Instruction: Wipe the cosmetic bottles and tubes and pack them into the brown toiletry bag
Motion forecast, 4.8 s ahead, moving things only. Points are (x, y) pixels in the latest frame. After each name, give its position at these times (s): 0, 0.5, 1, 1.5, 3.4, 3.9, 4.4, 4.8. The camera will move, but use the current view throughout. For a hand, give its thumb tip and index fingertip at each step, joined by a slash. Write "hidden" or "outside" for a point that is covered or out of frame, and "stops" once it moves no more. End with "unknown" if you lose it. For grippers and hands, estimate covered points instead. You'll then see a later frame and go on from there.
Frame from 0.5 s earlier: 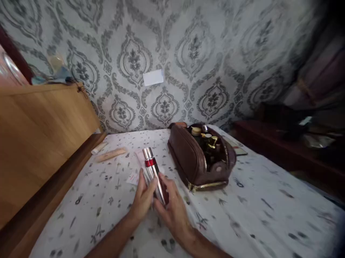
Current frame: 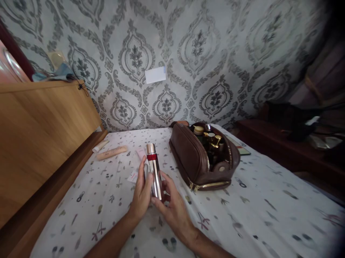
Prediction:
silver bottle with red band: (155, 172) (156, 178) (163, 183) (168, 178) (166, 185) (167, 183) (168, 180) (168, 169)
white wipe: (148, 174) (149, 172) (151, 173) (158, 181) hidden hidden (166, 172) (164, 174)
right hand: (153, 196)/(158, 172) (169, 176)/(168, 167) (175, 170)/(172, 169) (178, 167)/(174, 170) (161, 188)/(162, 176) unknown

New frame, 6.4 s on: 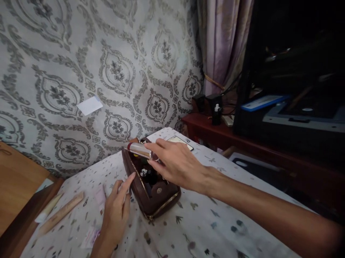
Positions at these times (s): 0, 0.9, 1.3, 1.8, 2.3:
right hand: (150, 159)/(146, 150) (136, 161)/(135, 160) (133, 163)/(133, 163) (136, 162)/(134, 163) (140, 145)/(138, 150)

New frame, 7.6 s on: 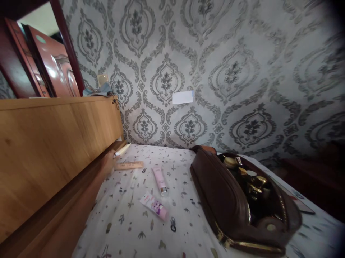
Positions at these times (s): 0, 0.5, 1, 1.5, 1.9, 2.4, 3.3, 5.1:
cream tube with white cap: (122, 150) (139, 171) (147, 182) (184, 221) (187, 231) (178, 228) (168, 230) (177, 228)
white wipe: hidden hidden hidden (150, 220) (169, 245) (165, 237) (159, 245) outside
left hand: (118, 155)/(117, 154) (131, 174)/(133, 170) (136, 184)/(137, 179) (165, 201)/(168, 193) (173, 199)/(175, 214) (160, 186)/(163, 198) (149, 184)/(159, 198) (165, 205)/(166, 202)

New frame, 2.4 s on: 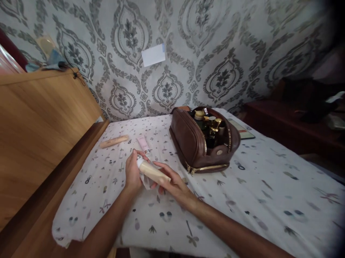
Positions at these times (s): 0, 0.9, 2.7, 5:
cream tube with white cap: (153, 171) (146, 175) (154, 172) (161, 159)
white wipe: (146, 181) (142, 186) (152, 197) hidden
left hand: (137, 147)/(143, 156) (129, 149)/(139, 157) (145, 160)/(147, 159) unknown
right hand: (160, 174)/(152, 163) (150, 188)/(148, 173) (154, 181)/(156, 169) (173, 162)/(172, 150)

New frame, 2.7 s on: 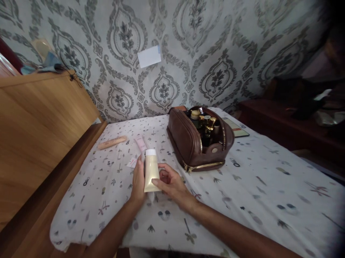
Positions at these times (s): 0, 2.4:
cream tube with white cap: (151, 171) (156, 159)
right hand: (151, 180)/(154, 169) (169, 160)/(169, 149)

